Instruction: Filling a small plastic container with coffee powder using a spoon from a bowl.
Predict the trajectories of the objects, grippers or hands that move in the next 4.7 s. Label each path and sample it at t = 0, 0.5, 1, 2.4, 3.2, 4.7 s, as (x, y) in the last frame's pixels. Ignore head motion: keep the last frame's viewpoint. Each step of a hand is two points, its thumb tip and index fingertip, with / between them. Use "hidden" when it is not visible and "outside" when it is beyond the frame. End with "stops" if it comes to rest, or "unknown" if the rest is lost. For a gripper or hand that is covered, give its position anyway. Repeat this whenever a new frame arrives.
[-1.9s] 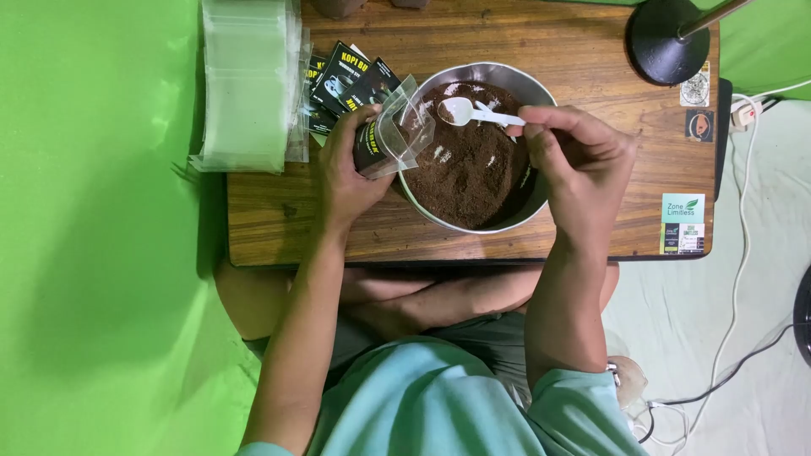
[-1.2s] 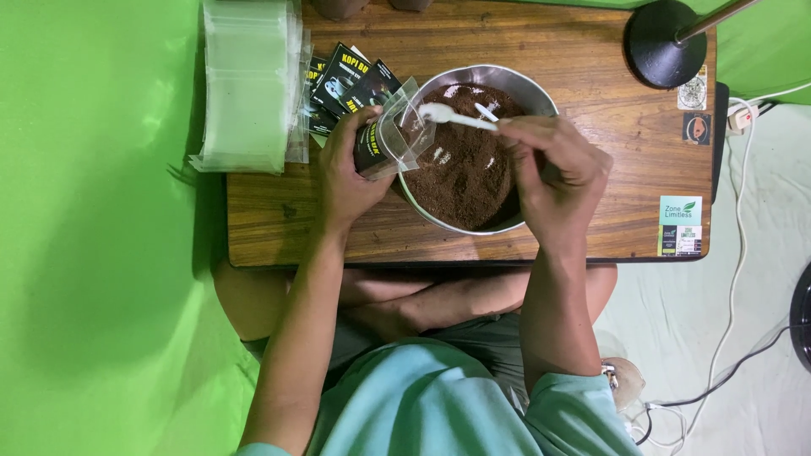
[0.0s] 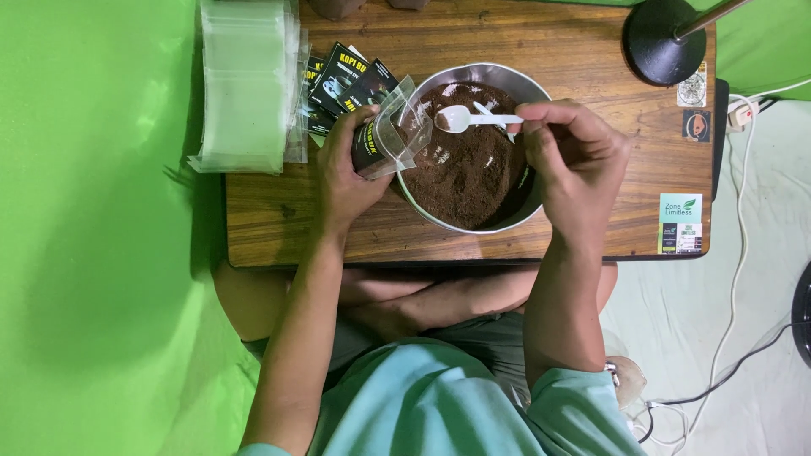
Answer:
white plastic spoon: (479, 119) (454, 119) (463, 131) (434, 122) (453, 150) (475, 114)
right hand: (530, 119)/(523, 113) (511, 126)/(489, 123) (499, 137)/(484, 130) (502, 134)/(476, 127) (488, 152)/(471, 143) (524, 117)/(508, 113)

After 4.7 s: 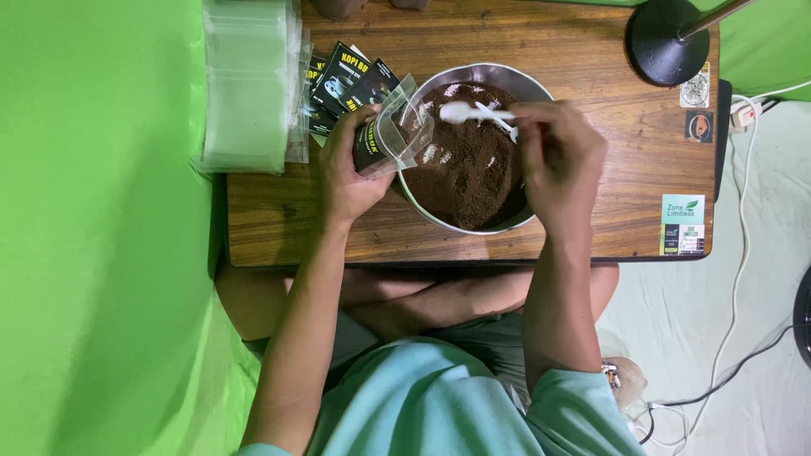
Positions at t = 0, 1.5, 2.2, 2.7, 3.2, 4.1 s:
white plastic spoon: (479, 114) (461, 117) (470, 133) (469, 149) (475, 114) (476, 118)
right hand: (528, 117)/(512, 113) (514, 125)/(502, 120) (510, 136)/(495, 128) (506, 145)/(491, 139) (528, 112)/(520, 109) (522, 123)/(507, 114)

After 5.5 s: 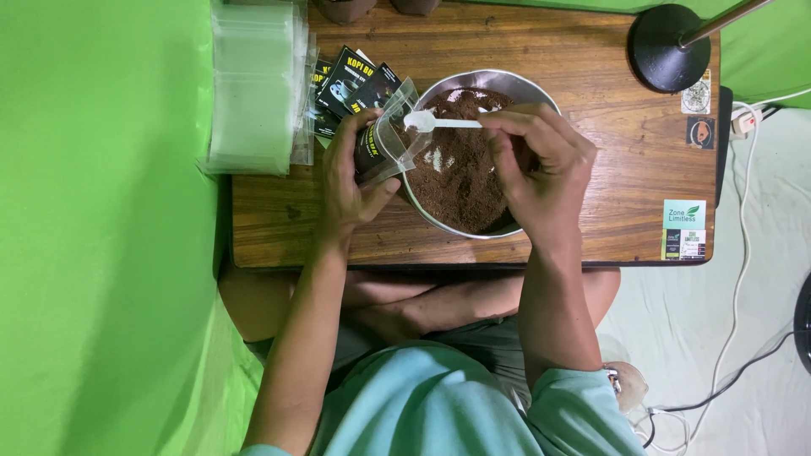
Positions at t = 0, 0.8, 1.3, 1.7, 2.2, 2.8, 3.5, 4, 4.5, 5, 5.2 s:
white plastic spoon: (445, 123) (485, 156) (490, 154) (470, 120) (436, 128) (451, 137) (472, 157) (431, 135) (420, 136) (455, 153) (450, 161)
clear plastic coffee pouch with black label: (387, 139) (358, 132) (374, 141) (378, 142) (379, 143) (377, 143) (376, 142) (379, 144) (379, 143) stops
left hand: (401, 180)/(383, 113) (381, 175)/(362, 103) (390, 188)/(370, 110) (396, 184)/(373, 122) stops
right hand: (501, 126)/(483, 120) (516, 154)/(503, 148) (523, 144)/(515, 138) (521, 110)/(516, 109) (496, 126)/(476, 121) (511, 135)/(489, 135) (509, 149)/(495, 144) (483, 133)/(470, 127) (480, 144)/(457, 141) (486, 152)/(476, 144) (484, 157)/(470, 150)

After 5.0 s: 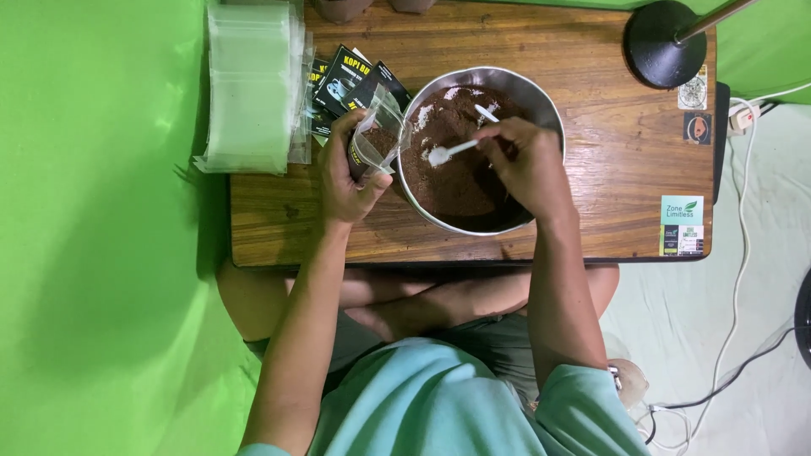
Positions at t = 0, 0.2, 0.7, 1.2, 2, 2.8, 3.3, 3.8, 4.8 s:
white plastic spoon: (455, 149) (450, 158) (463, 117) (435, 124) (447, 152) (434, 128) (467, 142) (465, 146) (432, 118)
right hand: (486, 148)/(476, 140) (484, 153)/(470, 146) (515, 113)/(514, 104) (496, 125)/(478, 123) (482, 151)/(468, 140) (491, 135)/(475, 128) (504, 140)/(485, 132) (499, 144)/(485, 138) (489, 119)/(468, 111)

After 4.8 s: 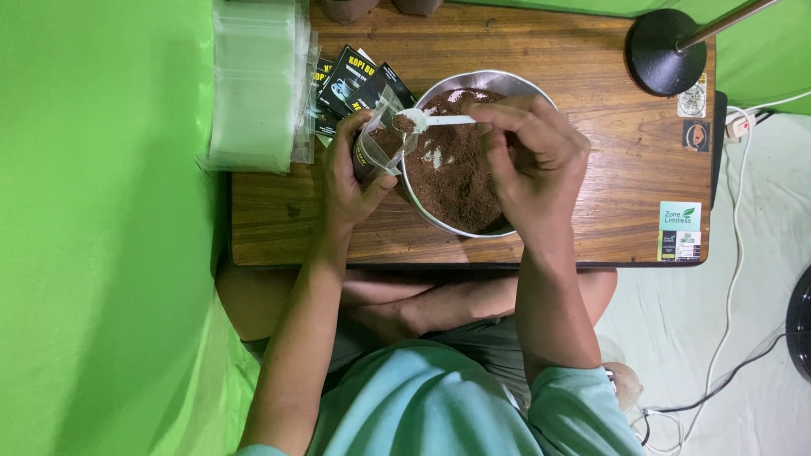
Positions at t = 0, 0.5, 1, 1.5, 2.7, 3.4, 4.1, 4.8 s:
white plastic spoon: (437, 120) (469, 125) (456, 155) (457, 133) (451, 148) (473, 131) (480, 134) (462, 143)
right hand: (493, 123)/(473, 114) (516, 131)/(498, 121) (492, 154)/(478, 147) (505, 136)/(495, 127) (483, 153)/(470, 142) (521, 140)/(516, 133) (524, 137)/(511, 131) (501, 146)/(489, 137)

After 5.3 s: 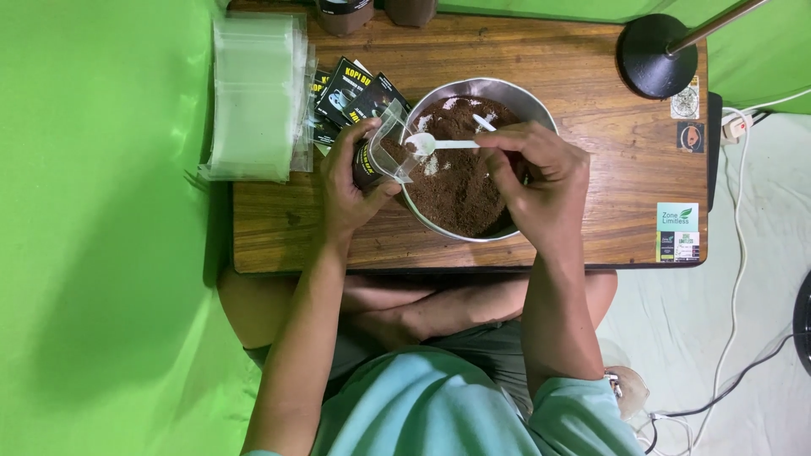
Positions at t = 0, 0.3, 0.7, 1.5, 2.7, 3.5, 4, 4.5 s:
white plastic spoon: (444, 144) (431, 148) (454, 136) (469, 134) (435, 167) (469, 132) (436, 138) (414, 144)
right hand: (494, 149)/(479, 140) (493, 149)/(475, 145) (488, 138)/(474, 132) (511, 142)/(511, 130) (469, 167)/(455, 163) (516, 143)/(512, 130) (487, 144)/(469, 135) (476, 144)/(449, 147)

